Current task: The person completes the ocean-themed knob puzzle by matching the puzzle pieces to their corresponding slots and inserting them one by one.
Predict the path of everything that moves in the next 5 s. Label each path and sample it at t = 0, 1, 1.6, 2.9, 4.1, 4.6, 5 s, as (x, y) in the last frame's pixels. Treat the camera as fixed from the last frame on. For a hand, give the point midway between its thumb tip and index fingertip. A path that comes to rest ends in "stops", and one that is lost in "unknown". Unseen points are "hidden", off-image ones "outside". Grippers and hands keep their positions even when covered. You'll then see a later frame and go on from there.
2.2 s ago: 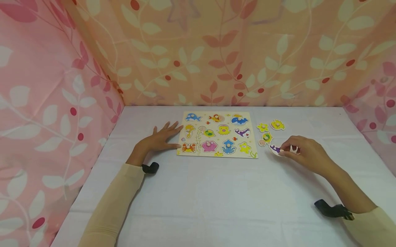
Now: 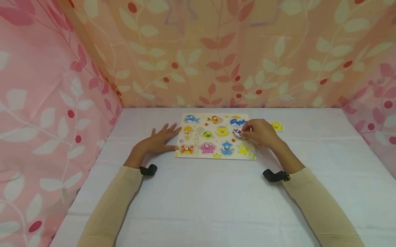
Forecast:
right hand: (242, 134) (241, 136) (241, 136) (275, 124) (278, 126) stops

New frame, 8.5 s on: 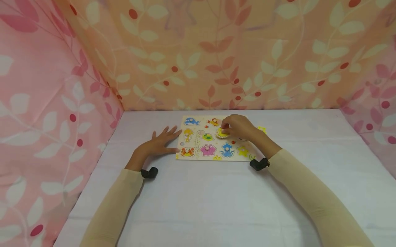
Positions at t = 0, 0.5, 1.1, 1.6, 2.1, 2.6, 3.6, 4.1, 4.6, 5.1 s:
right hand: (221, 133) (220, 133) (220, 134) (221, 134) (238, 131) (257, 137) (264, 142) (266, 144) stops

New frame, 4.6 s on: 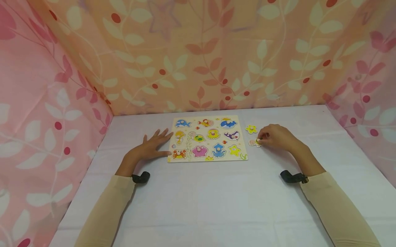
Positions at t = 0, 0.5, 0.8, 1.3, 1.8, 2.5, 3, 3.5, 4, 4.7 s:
green turtle puzzle piece: (257, 142) (256, 141) (257, 142) (257, 142) (258, 140) (251, 138) (239, 140) (227, 134) (217, 132) (201, 137)
right hand: (259, 143) (259, 142) (258, 142) (259, 142) (259, 140) (252, 139) (239, 139) (227, 135) (216, 133) (201, 136)

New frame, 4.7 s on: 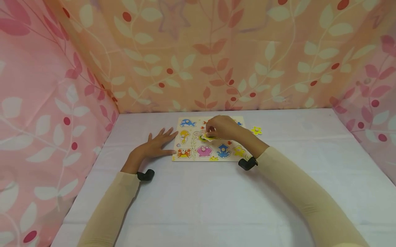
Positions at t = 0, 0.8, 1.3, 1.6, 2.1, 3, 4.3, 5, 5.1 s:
right hand: (206, 136) (200, 136) (200, 137) (200, 138) (200, 138) (215, 135) (251, 126) (260, 128) (259, 128)

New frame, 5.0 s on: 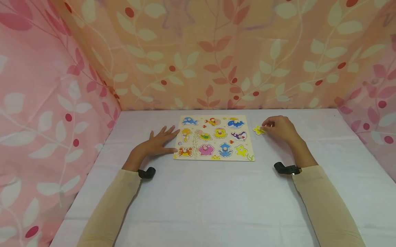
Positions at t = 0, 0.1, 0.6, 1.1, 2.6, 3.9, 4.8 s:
yellow starfish puzzle piece: (259, 130) (259, 130) (258, 130) (257, 130) (247, 147) (241, 150) (240, 150)
right hand: (263, 127) (262, 128) (260, 130) (259, 129) (249, 147) (241, 152) (241, 152)

